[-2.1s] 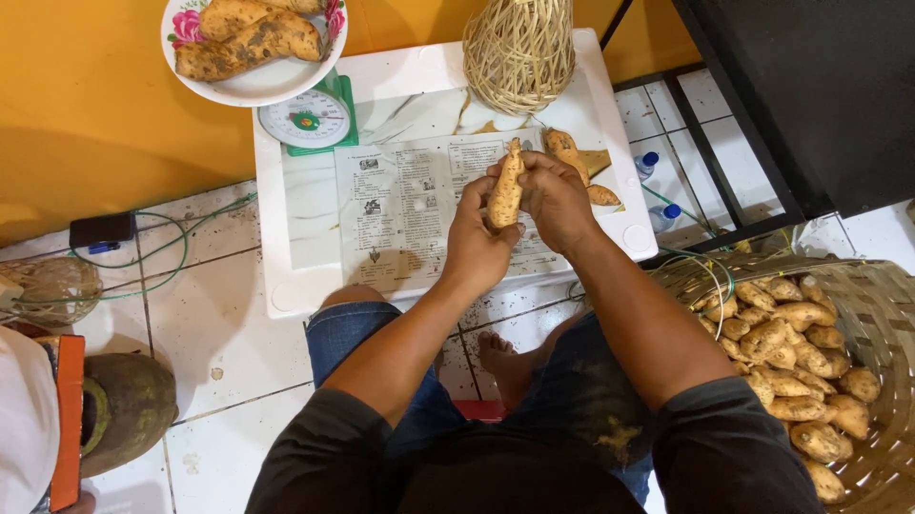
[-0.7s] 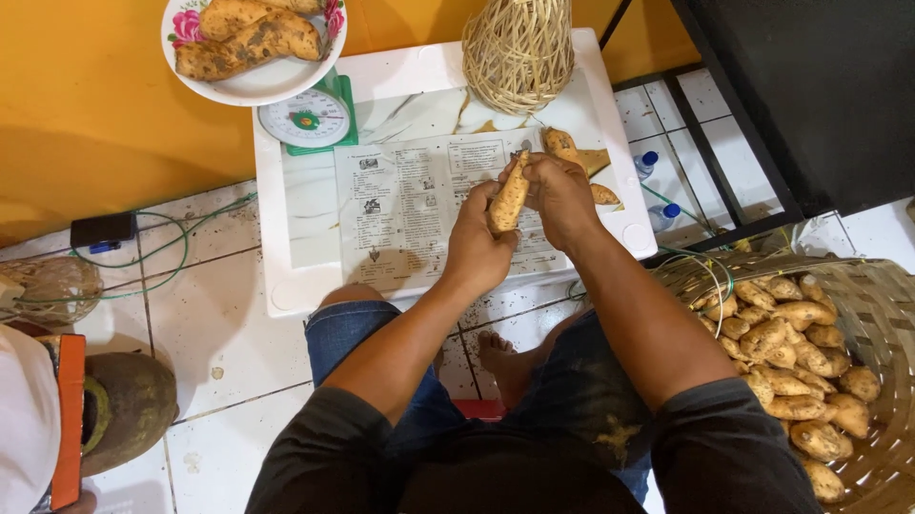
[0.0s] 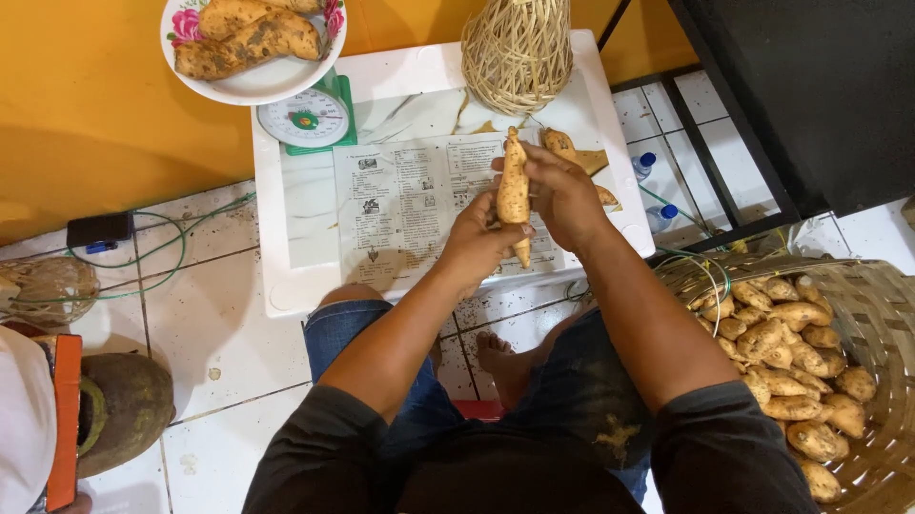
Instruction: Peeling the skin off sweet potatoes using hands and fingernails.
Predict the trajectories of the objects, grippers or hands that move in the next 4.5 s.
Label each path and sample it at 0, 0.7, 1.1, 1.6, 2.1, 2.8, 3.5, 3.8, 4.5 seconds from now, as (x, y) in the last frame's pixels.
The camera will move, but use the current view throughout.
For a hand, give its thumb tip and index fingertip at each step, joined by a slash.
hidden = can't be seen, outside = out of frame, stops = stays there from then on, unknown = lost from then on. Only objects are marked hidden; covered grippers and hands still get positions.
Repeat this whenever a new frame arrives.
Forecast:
right hand: (525, 165)/(510, 144) (515, 168)/(499, 156) (510, 194)/(497, 166) (512, 193)/(493, 159) (513, 186)/(487, 158) (513, 188)/(489, 163) (513, 191)/(495, 164) (524, 156)/(499, 162) (517, 194)/(499, 158)

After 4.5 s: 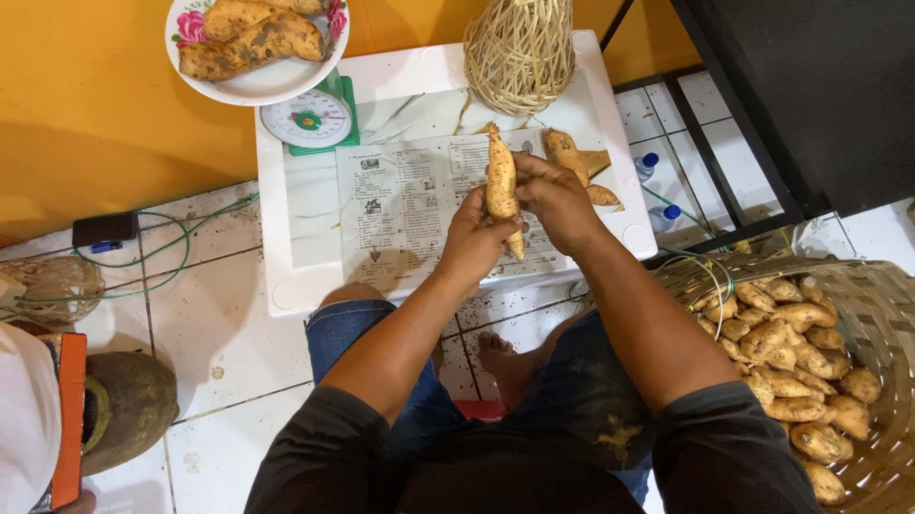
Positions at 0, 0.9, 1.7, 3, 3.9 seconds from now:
slender tapered sweet potato: (502, 190) (504, 192) (509, 192) (520, 204) (510, 196)
left hand: (518, 221)/(504, 189) (520, 221)/(507, 189) (525, 224)/(505, 187) (534, 238)/(519, 202) (527, 228)/(502, 193)
right hand: (518, 194)/(501, 158) (513, 183)/(500, 162) (519, 180)/(504, 163) (528, 164)/(515, 169) (524, 174)/(505, 155)

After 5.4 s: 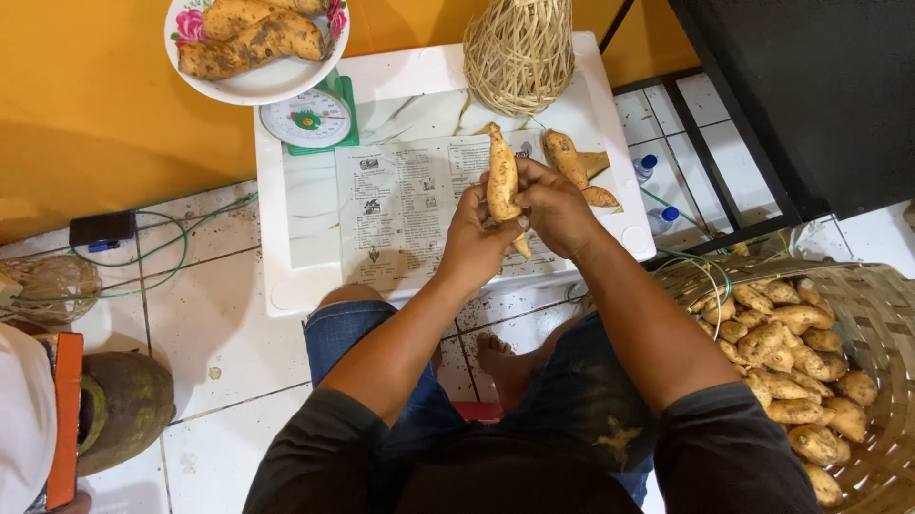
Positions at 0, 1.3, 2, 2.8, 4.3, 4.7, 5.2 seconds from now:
right hand: (514, 201)/(491, 167) (510, 206)/(491, 167) (539, 162)/(525, 163) (516, 171)/(497, 165) (518, 174)/(495, 165) (516, 193)/(497, 172) (516, 188)/(496, 173)

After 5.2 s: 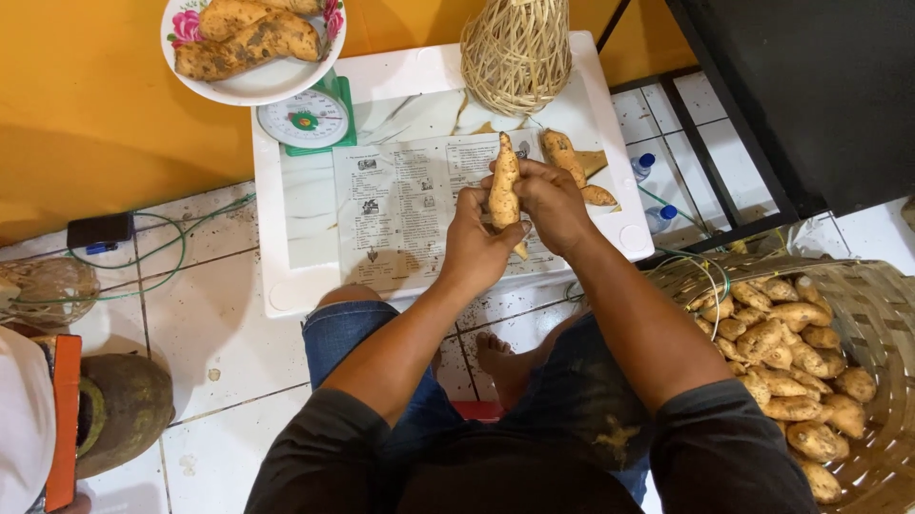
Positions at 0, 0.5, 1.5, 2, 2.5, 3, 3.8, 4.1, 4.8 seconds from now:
slender tapered sweet potato: (505, 196) (507, 196) (514, 201) (517, 201) stops
left hand: (524, 221)/(496, 198) (526, 221)/(497, 198) (529, 228)/(506, 203) (531, 229)/(507, 202) (531, 236)/(509, 210) (530, 236)/(509, 209) (532, 240)/(516, 212) (530, 234)/(506, 209) (535, 237)/(506, 211)
right hand: (513, 188)/(493, 172) (524, 172)/(502, 160) (528, 185)/(503, 158) (537, 166)/(504, 157) (528, 174)/(510, 166) (528, 179)/(509, 165) (533, 176)/(513, 170) (526, 191)/(503, 161) (530, 188)/(505, 166)

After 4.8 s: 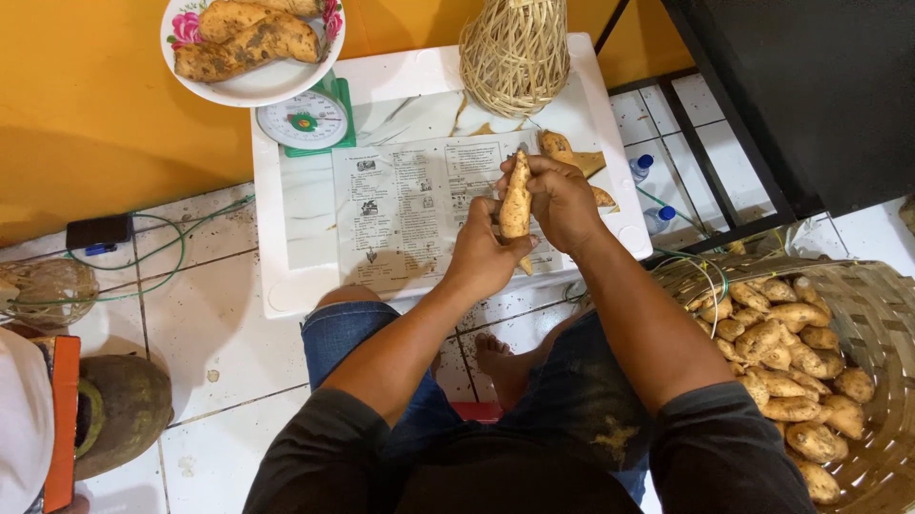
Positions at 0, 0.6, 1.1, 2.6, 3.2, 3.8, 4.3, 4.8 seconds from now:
right hand: (529, 188)/(504, 167) (530, 189)/(506, 164) (537, 170)/(506, 162) (512, 180)/(494, 180) (516, 176)/(496, 173) (506, 190)/(487, 174) (513, 196)/(490, 179) (560, 172)/(549, 172)

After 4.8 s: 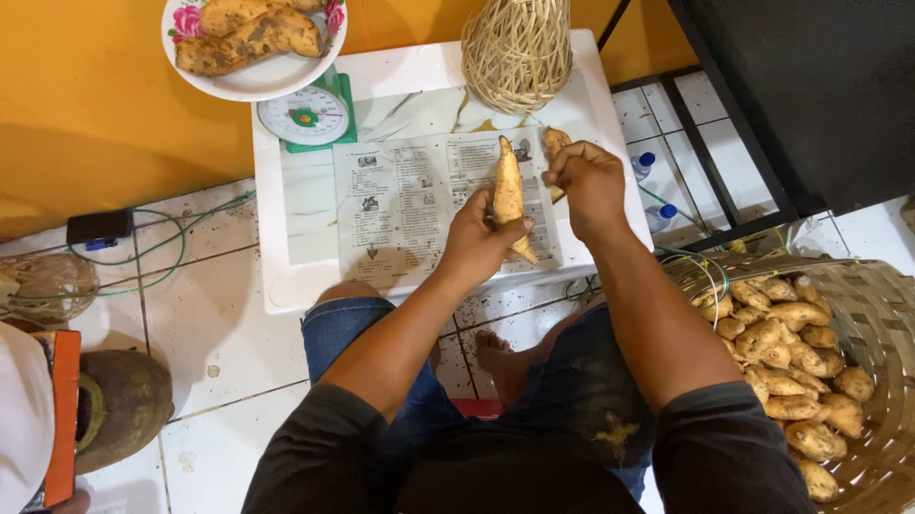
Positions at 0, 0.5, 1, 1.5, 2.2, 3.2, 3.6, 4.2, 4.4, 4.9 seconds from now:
left hand: (530, 222)/(509, 200) (525, 221)/(504, 186) (525, 225)/(501, 180) (526, 222)/(500, 178) (525, 220)/(502, 173) (523, 220)/(500, 175) (524, 221)/(499, 176) (521, 224)/(502, 175) (529, 222)/(512, 173) (526, 223)/(505, 181)
right hand: (562, 170)/(551, 169) (528, 208)/(495, 172) (517, 191)/(497, 172) (521, 203)/(496, 173) (516, 202)/(494, 173) (520, 188)/(493, 169) (511, 194)/(491, 172) (511, 188)/(494, 174) (503, 178)/(500, 179) (511, 182)/(499, 173)

